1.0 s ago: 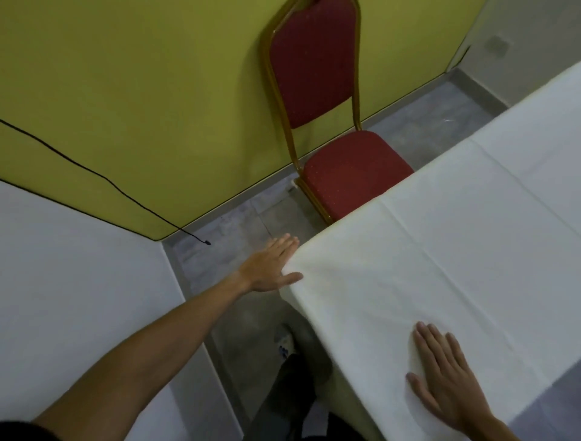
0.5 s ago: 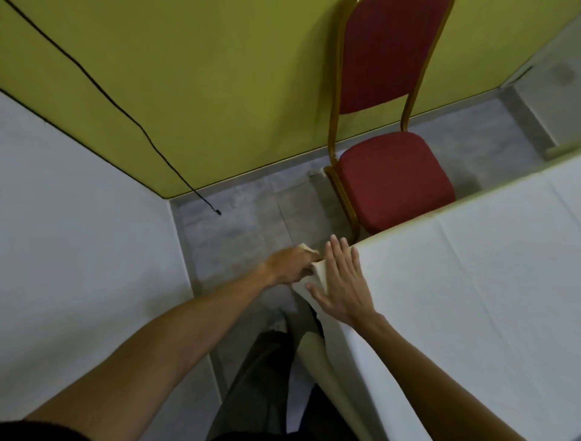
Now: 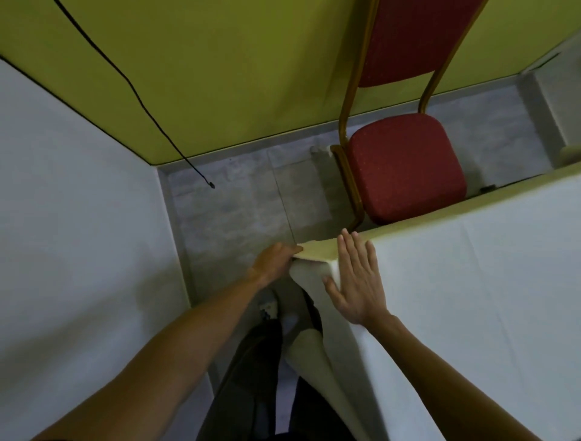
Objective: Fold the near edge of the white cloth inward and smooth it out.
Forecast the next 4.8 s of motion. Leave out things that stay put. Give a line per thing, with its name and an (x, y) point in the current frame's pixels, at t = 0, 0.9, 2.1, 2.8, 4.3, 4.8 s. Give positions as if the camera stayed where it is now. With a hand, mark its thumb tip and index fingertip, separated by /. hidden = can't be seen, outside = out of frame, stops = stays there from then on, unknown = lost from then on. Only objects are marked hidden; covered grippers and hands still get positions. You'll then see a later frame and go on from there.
white tablecloth: (477, 305) (469, 289) (466, 290) (462, 289) (448, 289) (450, 288)
left hand: (289, 258)/(303, 246) (263, 251)/(275, 236) (291, 256)/(293, 248) (254, 270)/(253, 259) (316, 255)/(320, 245) (317, 259)/(327, 246)
right hand: (325, 273)/(340, 238) (326, 273)/(338, 238) (326, 274)/(331, 245) (325, 273)/(325, 245) (329, 278)/(324, 264) (328, 277)/(323, 263)

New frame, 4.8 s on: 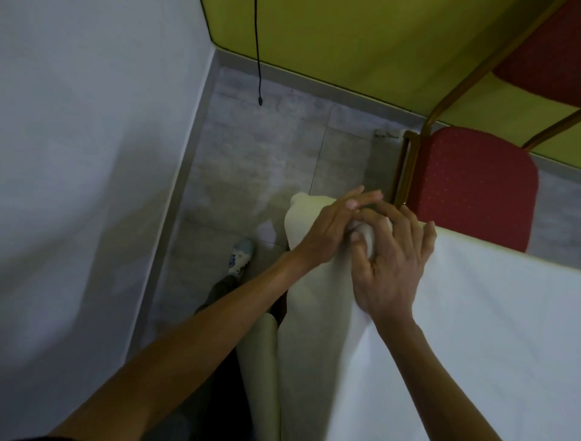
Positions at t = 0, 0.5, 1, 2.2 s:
white tablecloth: (472, 341) (473, 350) (568, 413) (568, 413)
left hand: (353, 208)/(373, 202) (350, 183)/(368, 189) (457, 310)/(484, 278) outside
right hand: (362, 231)/(362, 215) (361, 232)/(360, 215) (466, 339)/(501, 350) outside

